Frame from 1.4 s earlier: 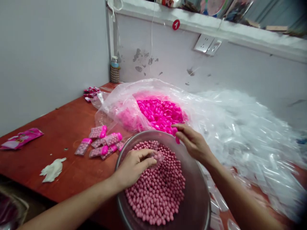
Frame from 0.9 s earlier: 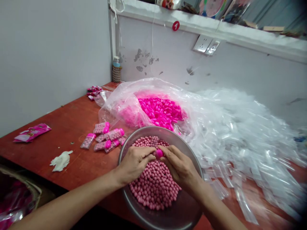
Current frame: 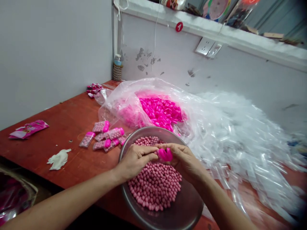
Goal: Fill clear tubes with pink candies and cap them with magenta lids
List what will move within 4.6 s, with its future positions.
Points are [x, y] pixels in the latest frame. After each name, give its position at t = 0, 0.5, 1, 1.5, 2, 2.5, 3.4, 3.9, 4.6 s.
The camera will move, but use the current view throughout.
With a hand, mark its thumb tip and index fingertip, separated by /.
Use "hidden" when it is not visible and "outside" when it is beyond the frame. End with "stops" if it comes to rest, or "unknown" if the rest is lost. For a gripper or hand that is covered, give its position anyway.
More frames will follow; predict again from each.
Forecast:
clear tube of pink candies: [154, 154] [152, 153] [132, 144] [115, 136] stops
magenta lid: [165, 154] [160, 152] [138, 141] [122, 133] stops
clear tube of pink candies: hidden hidden [154, 142] [152, 141] [159, 151] [155, 147] [154, 140] [156, 145] [150, 149]
magenta lid: hidden hidden hidden hidden hidden hidden [163, 143] [171, 144] [155, 148]
left hand: [159, 156]/[165, 148] [157, 154]/[163, 145] [125, 123]/[126, 118] [148, 140]/[151, 131] [160, 152]/[165, 149] [159, 144]/[162, 143] [157, 139]/[159, 138] [157, 144]/[160, 143] [153, 150]/[159, 151]
right hand: [171, 145]/[161, 146] [161, 145]/[158, 146] [161, 143]/[160, 141] [153, 143]/[157, 141] [164, 158]/[163, 152] [179, 127]/[175, 127] [165, 149]/[163, 143] [169, 142]/[167, 135] [158, 152]/[153, 144]

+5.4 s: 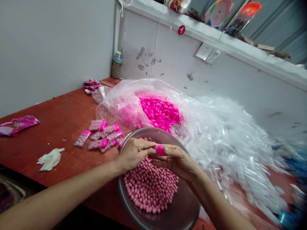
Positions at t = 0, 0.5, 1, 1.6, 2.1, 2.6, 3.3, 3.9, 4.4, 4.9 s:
clear tube of pink candies: [152, 151] [141, 130] hidden hidden hidden hidden hidden hidden hidden hidden
magenta lid: [160, 150] [150, 128] hidden hidden hidden hidden hidden hidden hidden hidden
bunch of clear tubes: hidden [219, 211] [207, 211] outside outside [206, 215] outside [216, 227] outside outside
empty clear tube: hidden hidden hidden [233, 225] [233, 225] [233, 225] outside hidden hidden hidden
empty clear tube: hidden hidden [211, 191] [211, 191] [211, 191] [211, 191] [211, 191] [210, 191] outside hidden
left hand: [157, 150]/[163, 146] [147, 132]/[147, 124] unknown
right hand: [162, 148]/[153, 146] [187, 146]/[178, 142] [210, 222]/[203, 207] outside [216, 216]/[210, 209] outside/[205, 217] outside [212, 201]/[214, 196] outside/[218, 225] outside

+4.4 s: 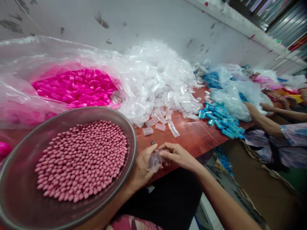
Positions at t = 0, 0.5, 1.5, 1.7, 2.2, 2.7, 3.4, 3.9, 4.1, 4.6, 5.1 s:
bunch of clear tubes: [154, 161] [161, 167] [160, 167] [159, 162] [156, 161] [129, 159] [71, 152] [33, 183] [18, 174] [41, 151] [73, 136]
left hand: [158, 164]/[157, 145] [168, 178]/[159, 144] [154, 153]/[147, 139] [166, 174]/[154, 142] [166, 178]/[157, 145] outside/[107, 154] [1, 174]/outside outside outside [61, 149]/[62, 149] [79, 136]/[77, 140]
right hand: [161, 152]/[158, 153] [170, 182]/[164, 159] [152, 176]/[154, 152] [151, 172]/[154, 150] [151, 178]/[152, 151] [129, 162]/[121, 137] [84, 151]/[85, 151] [57, 185]/[43, 165] [40, 185]/[45, 154] [53, 160]/[55, 140] [83, 146]/[85, 128]

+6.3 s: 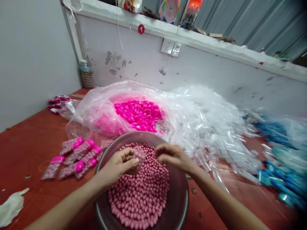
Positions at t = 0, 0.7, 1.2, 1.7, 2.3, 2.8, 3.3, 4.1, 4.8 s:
clear tube of pink candies: [137, 158] [135, 157] [135, 155] [134, 166] [132, 159] [132, 163] [107, 142] [79, 159] [79, 159]
magenta lid: hidden [157, 125] [143, 152] [140, 163] [146, 156] [141, 160] [119, 136] [90, 156] [90, 156]
left hand: [141, 160]/[141, 159] [135, 153]/[138, 154] [139, 160]/[144, 155] [136, 166]/[142, 164] [134, 160]/[141, 152] [133, 164]/[139, 163] [110, 143]/[113, 134] [142, 161]/[146, 159] [143, 159]/[147, 156]
right hand: [158, 154]/[156, 151] [153, 121]/[155, 123] [143, 157]/[141, 150] [139, 169]/[139, 168] [152, 156]/[148, 150] [136, 159]/[137, 159] [146, 144]/[145, 143] [144, 163]/[145, 154] [161, 149]/[158, 147]

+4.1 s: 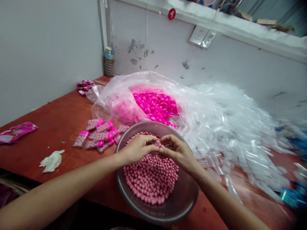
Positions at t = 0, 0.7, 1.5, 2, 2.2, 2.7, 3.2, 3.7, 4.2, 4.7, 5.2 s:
clear tube of pink candies: [157, 144] [158, 146] [157, 137] [157, 141] [158, 142] [154, 150] [154, 144] [153, 147] hidden hidden hidden
magenta lid: hidden hidden [174, 120] [163, 141] [167, 140] [161, 150] [168, 145] [161, 147] hidden hidden hidden
clear tube of pink candies: hidden hidden hidden hidden hidden hidden hidden hidden [151, 140] [153, 137] [157, 145]
left hand: [160, 147]/[163, 146] [161, 145]/[163, 144] [158, 136]/[161, 135] [159, 140]/[163, 141] [160, 142]/[164, 143] [157, 149]/[163, 147] [159, 143]/[165, 138] [159, 145]/[165, 139] [122, 120]/[122, 114] [150, 140]/[152, 142] [155, 147]/[158, 148]
right hand: [162, 149]/[162, 142] [178, 141]/[174, 138] [170, 123]/[171, 118] [166, 139]/[163, 133] [167, 142]/[165, 132] [161, 153]/[160, 154] [177, 144]/[172, 139] [163, 141]/[157, 139] [158, 141]/[158, 138] [153, 139]/[155, 141] [165, 157]/[166, 154]

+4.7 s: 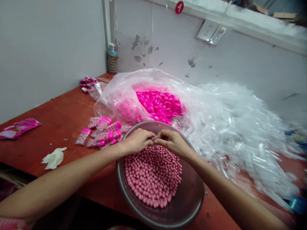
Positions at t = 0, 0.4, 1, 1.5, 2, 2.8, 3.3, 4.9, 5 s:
clear tube of pink candies: [156, 137] [158, 146] [155, 142] [155, 139] [159, 142] [158, 145] [155, 145] [119, 128] hidden
magenta lid: hidden hidden hidden [181, 120] [169, 151] [165, 143] [162, 144] [126, 127] hidden
left hand: [154, 141]/[155, 143] [159, 148]/[161, 150] [161, 139]/[163, 136] [161, 138]/[162, 135] [161, 142]/[165, 139] [163, 147]/[169, 143] [160, 146]/[166, 142] unknown
right hand: [156, 140]/[158, 141] [169, 159]/[170, 157] [179, 128]/[177, 128] [184, 126]/[181, 121] [169, 141]/[165, 145] [166, 148]/[165, 142] [165, 149]/[162, 142] [225, 167]/[221, 167] [223, 168]/[218, 167]

